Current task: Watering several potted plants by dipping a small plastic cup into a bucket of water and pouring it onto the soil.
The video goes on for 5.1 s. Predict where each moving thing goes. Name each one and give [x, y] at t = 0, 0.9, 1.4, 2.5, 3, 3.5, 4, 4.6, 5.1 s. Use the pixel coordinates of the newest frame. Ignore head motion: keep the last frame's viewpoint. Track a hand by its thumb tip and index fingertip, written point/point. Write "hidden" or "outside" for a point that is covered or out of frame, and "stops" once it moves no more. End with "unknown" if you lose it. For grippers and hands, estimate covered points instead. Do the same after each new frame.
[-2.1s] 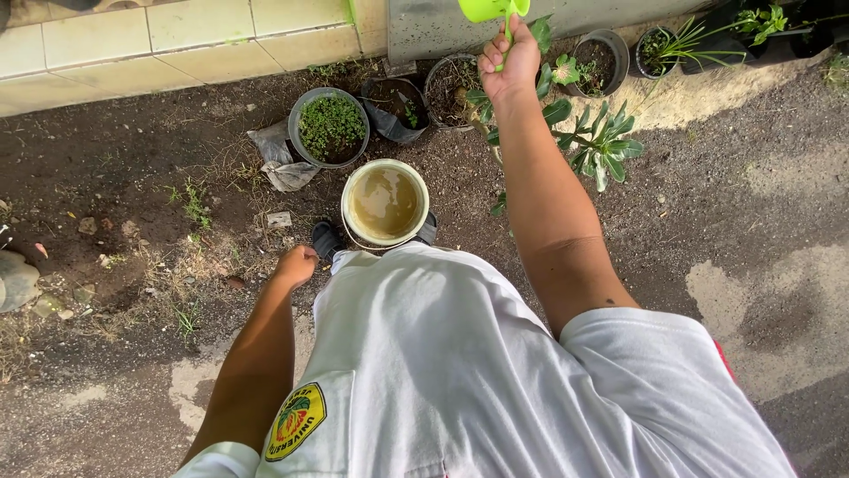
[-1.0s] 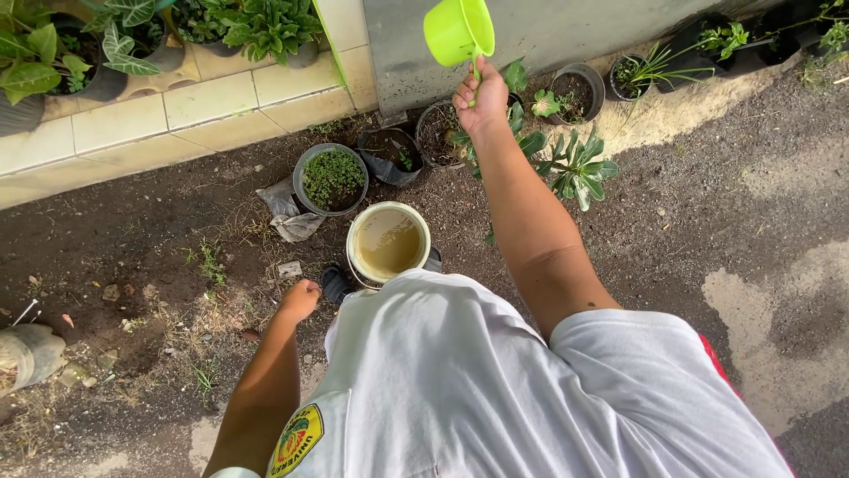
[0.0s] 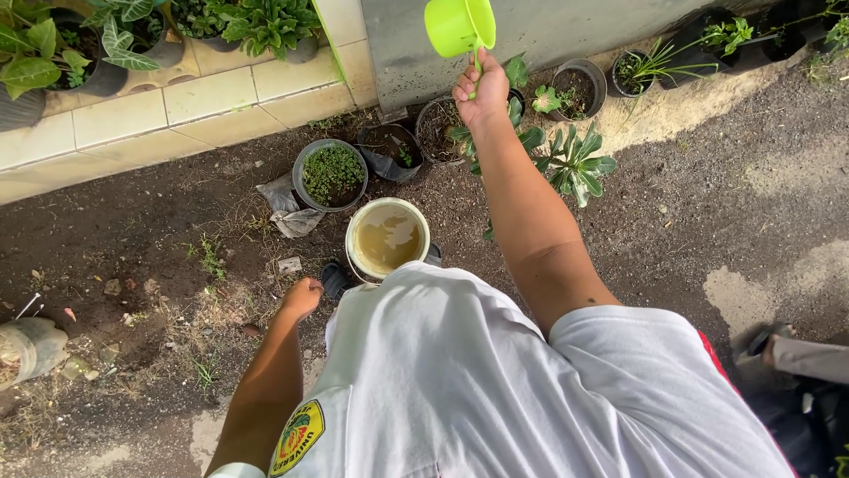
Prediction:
lime green plastic dipper cup: [460, 27] [466, 29] [481, 31] [529, 56] [511, 60] [514, 61] [521, 56] [529, 43] [525, 45]
left hand: [319, 293]/[320, 291] [321, 292]/[321, 292] [318, 293]/[320, 291] [324, 303]/[325, 300] [323, 305]/[326, 302] [318, 309]/[320, 305] stops
right hand: [480, 49]/[476, 60] [486, 48]/[481, 59] [493, 49]/[489, 56] [539, 90]/[534, 96] [521, 94]/[523, 102] [523, 88]/[528, 96] [528, 74]/[534, 83] [532, 55]/[542, 62] [536, 51]/[545, 60]

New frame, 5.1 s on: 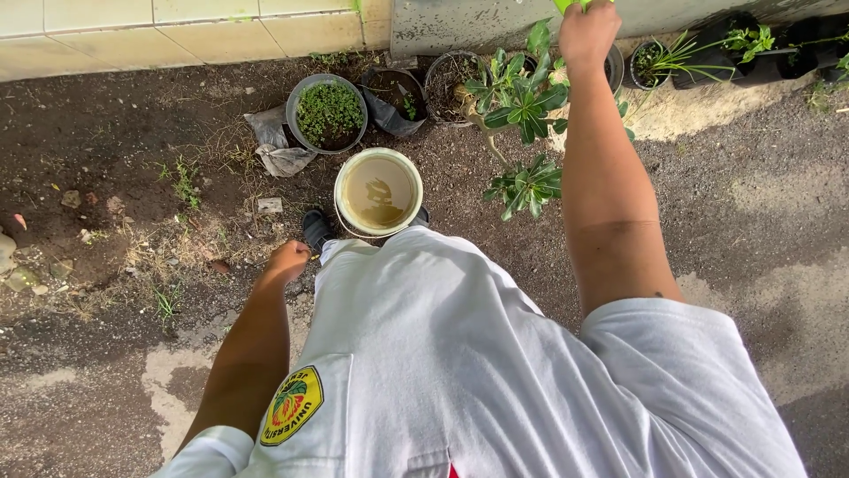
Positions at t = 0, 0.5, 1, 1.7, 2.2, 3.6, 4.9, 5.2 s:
lime green plastic dipper cup: [570, 4] [568, 3] [563, 8] [554, 16] [545, 20] [346, 63] [320, 60] [316, 55]
left hand: [305, 256]/[308, 255] [306, 259]/[308, 255] [307, 270]/[308, 267] [301, 267]/[302, 266] [293, 268]/[297, 268] [195, 275]/[205, 274] [178, 284]/[191, 281] [165, 279]/[178, 279]
right hand: [579, 14]/[588, 25] [579, 12]/[584, 22] [571, 2]/outside [567, 1]/outside [550, 30]/[563, 41] [371, 106]/[365, 113] [341, 100]/[336, 109] [341, 98]/[333, 107]

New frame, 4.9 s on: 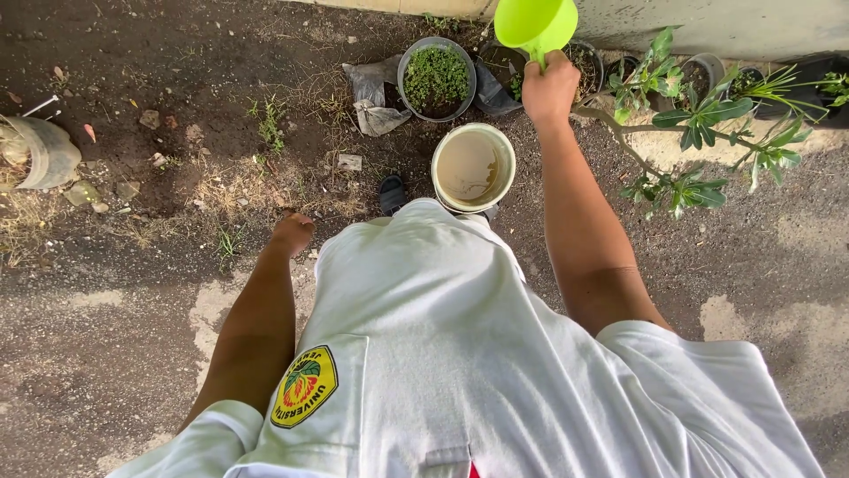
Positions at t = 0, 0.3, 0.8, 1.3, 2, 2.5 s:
lime green plastic dipper cup: [536, 23] [531, 16] [530, 9] [532, 6] [517, 21] [525, 29]
left hand: [309, 223]/[316, 222] [304, 216]/[309, 218] [306, 206]/[307, 210] [309, 205]/[309, 208] [312, 202]/[316, 200] [384, 199]/[375, 210]
right hand: [538, 67]/[535, 75] [536, 65]/[531, 72] [535, 64]/[531, 69] [534, 62]/[531, 67] [526, 51]/[526, 58] [536, 62]/[543, 74]

